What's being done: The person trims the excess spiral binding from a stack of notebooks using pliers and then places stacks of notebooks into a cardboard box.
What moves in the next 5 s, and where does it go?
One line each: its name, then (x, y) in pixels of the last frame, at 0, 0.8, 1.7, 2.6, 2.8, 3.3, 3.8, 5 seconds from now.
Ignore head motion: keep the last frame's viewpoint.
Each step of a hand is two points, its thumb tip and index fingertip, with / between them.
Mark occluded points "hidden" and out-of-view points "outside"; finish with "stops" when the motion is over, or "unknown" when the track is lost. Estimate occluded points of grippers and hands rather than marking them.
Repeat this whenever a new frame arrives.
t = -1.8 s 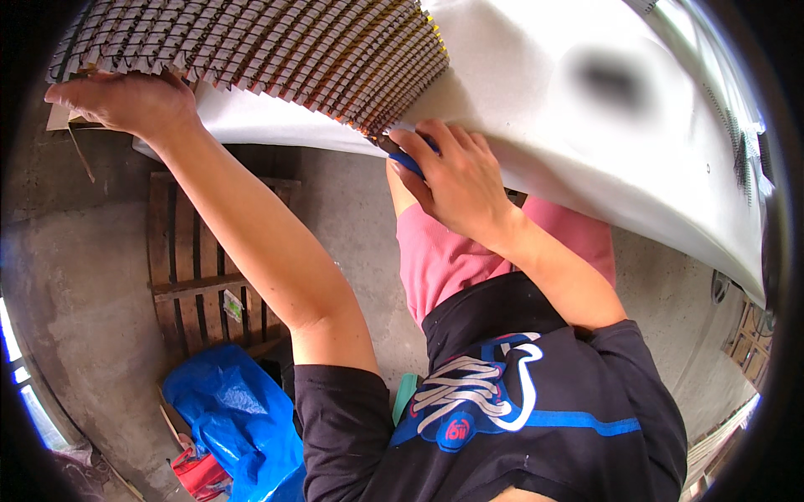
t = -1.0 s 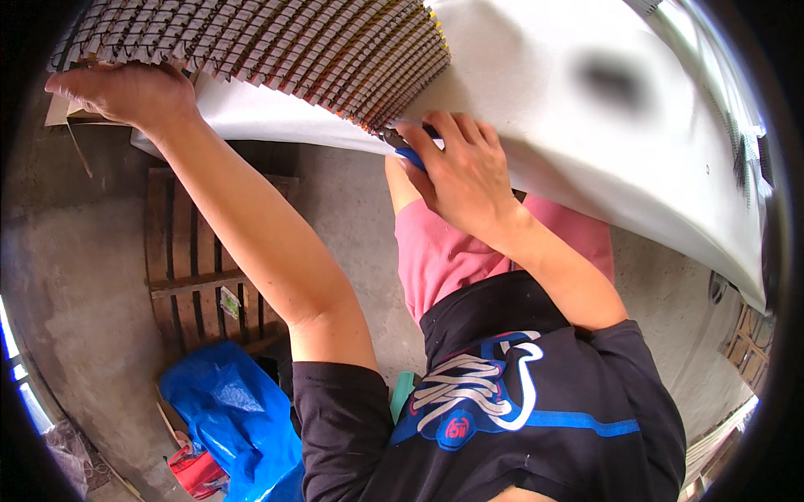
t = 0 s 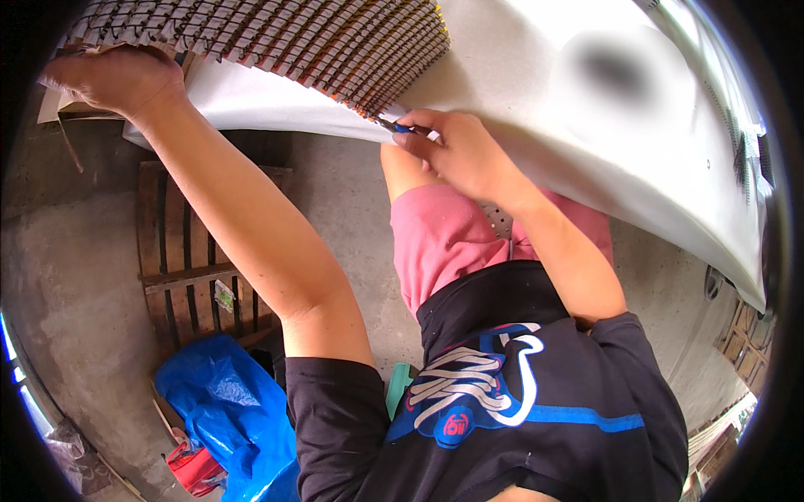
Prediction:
stack of spiral notebooks with green top cover: (289, 33) (289, 33) (289, 33) outside outside outside outside outside
blue-handled cutting pliers: (402, 128) (403, 141) (579, 83) (597, 83) stops
right hand: (404, 144)/(408, 139) (411, 155)/(413, 131) (561, 102)/(579, 66) (401, 6)/(377, 21) outside/(386, 5) (447, 56)/(450, 15) (405, 109)/(412, 24) outside

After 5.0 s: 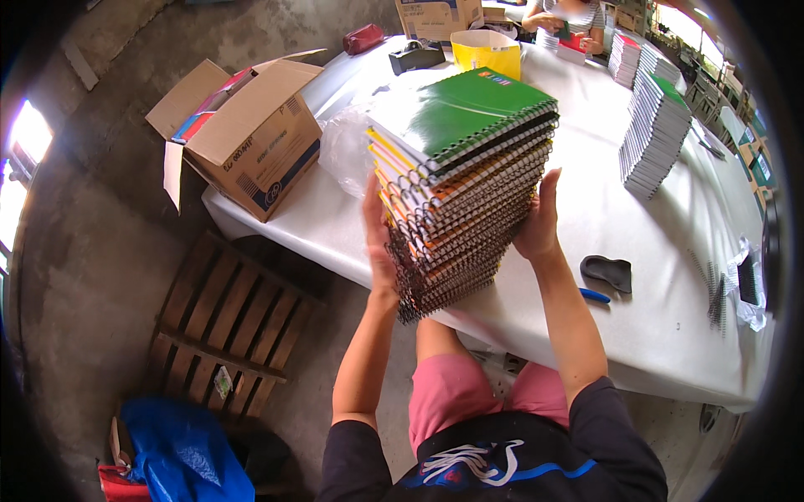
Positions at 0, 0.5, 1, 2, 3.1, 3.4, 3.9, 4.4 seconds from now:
stack of spiral notebooks with green top cover: (459, 188) (434, 189) (406, 196) (389, 202) (413, 203) (414, 225) stops
blue-handled cutting pliers: (592, 296) (592, 296) (592, 296) (592, 296) (592, 296) (566, 302) (457, 342) (452, 339)
right hand: (547, 170)/(490, 156) (552, 200)/(499, 173) (468, 271)/(467, 202) (437, 314)/(497, 237) (463, 322)/(510, 248) (563, 317)/(580, 280) (467, 358)/(465, 324) (460, 347)/(460, 321)

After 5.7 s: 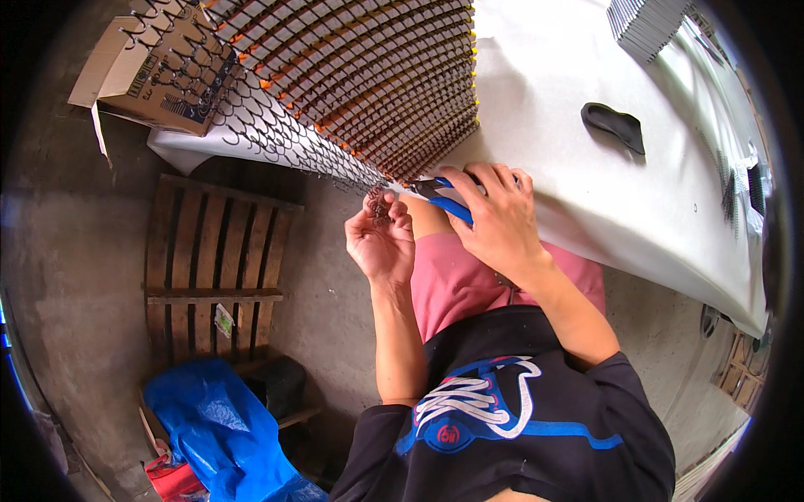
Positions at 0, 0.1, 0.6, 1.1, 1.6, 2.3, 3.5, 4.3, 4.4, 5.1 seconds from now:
blue-handled cutting pliers: (440, 196) (437, 197) (427, 197) (427, 197) (435, 202) (433, 194) (430, 187) (423, 189) stops
bunch of black spiral offcuts: (379, 208) (379, 210) (368, 202) (368, 201) (369, 202) (373, 203) (374, 205) (358, 209) stops
left hand: (357, 209)/(373, 193) (352, 207)/(369, 185) (372, 179)/(377, 182) (374, 184)/(372, 176) (376, 188)/(376, 184) (372, 191)/(377, 185) (348, 199)/(363, 178) (369, 187)/(367, 173) stops
right hand: (455, 207)/(447, 175) (447, 206)/(441, 174) (442, 213)/(434, 176) (436, 209)/(434, 178) (447, 212)/(445, 188) (443, 207)/(437, 177) (440, 204)/(435, 163) (431, 204)/(429, 163) (429, 204)/(427, 164) (427, 204)/(423, 170)

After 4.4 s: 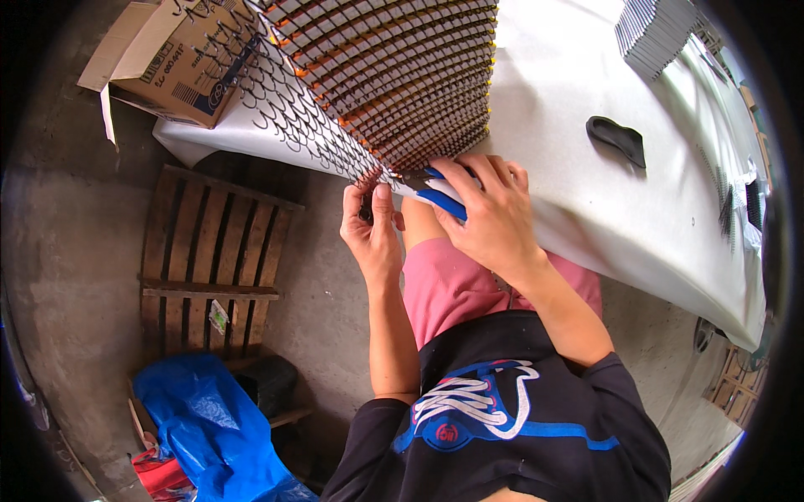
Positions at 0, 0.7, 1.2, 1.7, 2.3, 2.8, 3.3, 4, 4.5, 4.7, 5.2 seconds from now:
blue-handled cutting pliers: (433, 190) (430, 189) (432, 185) (433, 191) (426, 186) (428, 182) (426, 179) (428, 172) (420, 171) (435, 172) (420, 170)
bunch of black spiral offcuts: (368, 207) (370, 204) (379, 206) (364, 206) (367, 207) (359, 201) (359, 200) (348, 198) (347, 192) stops
left hand: (380, 185)/(378, 173) (376, 183)/(381, 171) (354, 184)/(364, 168) (360, 183)/(357, 163) (360, 185)/(359, 167) (367, 176)/(353, 154) (360, 181)/(356, 162) (359, 173)/(345, 152) (357, 166)/(346, 146) (354, 172)/(341, 148) (352, 164)/(343, 147)
right hand: (438, 206)/(438, 166) (435, 206)/(434, 173) (440, 202)/(436, 159) (440, 200)/(436, 167) (437, 195)/(431, 161) (447, 190)/(433, 159) (436, 198)/(432, 153) (437, 187)/(434, 146) (435, 186)/(425, 152) (442, 186)/(435, 144) (429, 184)/(420, 151)

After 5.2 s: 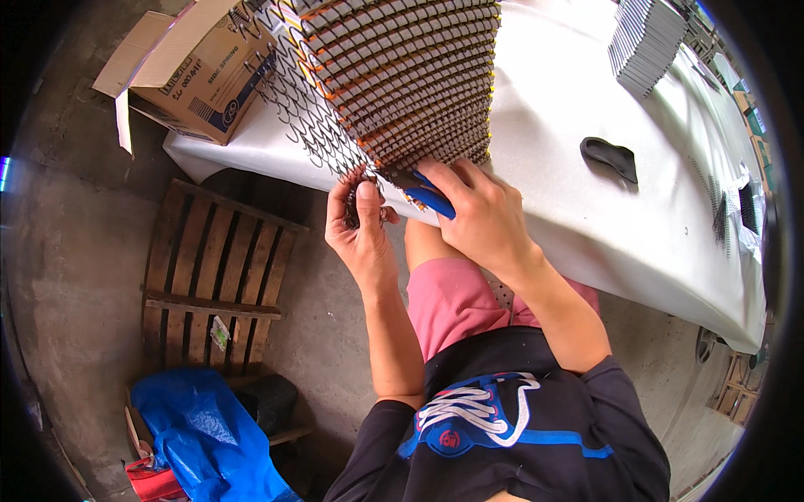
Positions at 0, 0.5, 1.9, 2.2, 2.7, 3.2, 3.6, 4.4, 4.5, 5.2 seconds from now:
blue-handled cutting pliers: (425, 191) (423, 185) (422, 182) (424, 182) (422, 178) (484, 191) (559, 204) (531, 204) (534, 205) (428, 169)
bunch of black spiral offcuts: (356, 207) (349, 203) (343, 204) (342, 203) (345, 197) (312, 208) (337, 58) hidden hidden hidden
left hand: (363, 183)/(355, 168) (356, 184)/(347, 167) (350, 182)/(348, 168) (353, 178)/(344, 163) (356, 176)/(347, 159) (314, 197)/(315, 184) (351, 49)/(351, 49) (344, 69)/(352, 60) (315, 74)/(326, 65) (323, 140)/(327, 133)
right hand: (433, 204)/(424, 173) (430, 203)/(427, 158) (425, 205)/(423, 160) (434, 198)/(427, 165) (431, 201)/(425, 151) (478, 203)/(475, 166) (545, 211)/(555, 188) (527, 212)/(535, 182) (526, 214)/(534, 180) (432, 191)/(429, 135)

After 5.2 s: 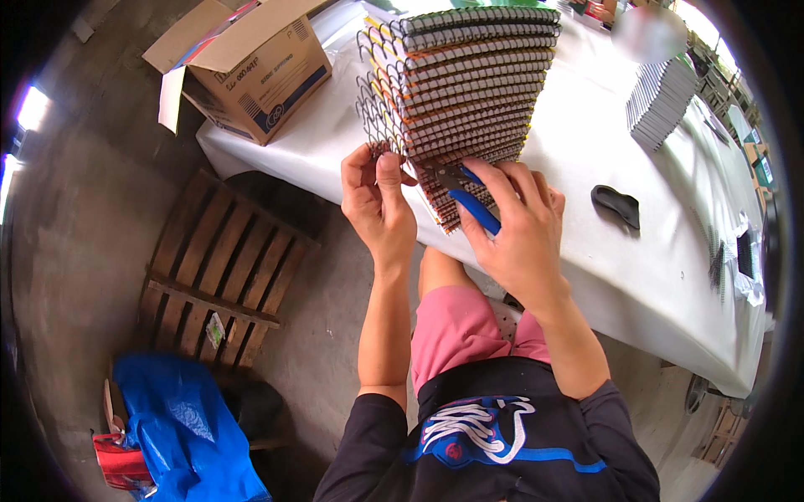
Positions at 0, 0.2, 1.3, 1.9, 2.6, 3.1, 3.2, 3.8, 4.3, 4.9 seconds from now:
blue-handled cutting pliers: (466, 195) (457, 193) (458, 190) (456, 184) (473, 175) (454, 173) (451, 174) (461, 167) (460, 166) (470, 158)
bunch of black spiral offcuts: hidden hidden (380, 181) (381, 183) (371, 199) (369, 176) (367, 177) (372, 178) (376, 179) (344, 177)
left hand: (383, 154)/(384, 149) (388, 158)/(388, 151) (394, 161)/(392, 150) (394, 167)/(392, 148) (342, 184)/(357, 168) (386, 143)/(389, 131) (386, 144)/(387, 131) (392, 149)/(389, 135) (388, 151)/(392, 136) (321, 136)/(335, 115)
right hand: (466, 214)/(472, 165) (459, 215)/(463, 167) (453, 210)/(460, 174) (454, 198)/(463, 157) (477, 195)/(481, 143) (464, 196)/(467, 146) (463, 193)/(464, 146) (463, 184)/(472, 139) (455, 187)/(463, 145) (471, 182)/(477, 124)

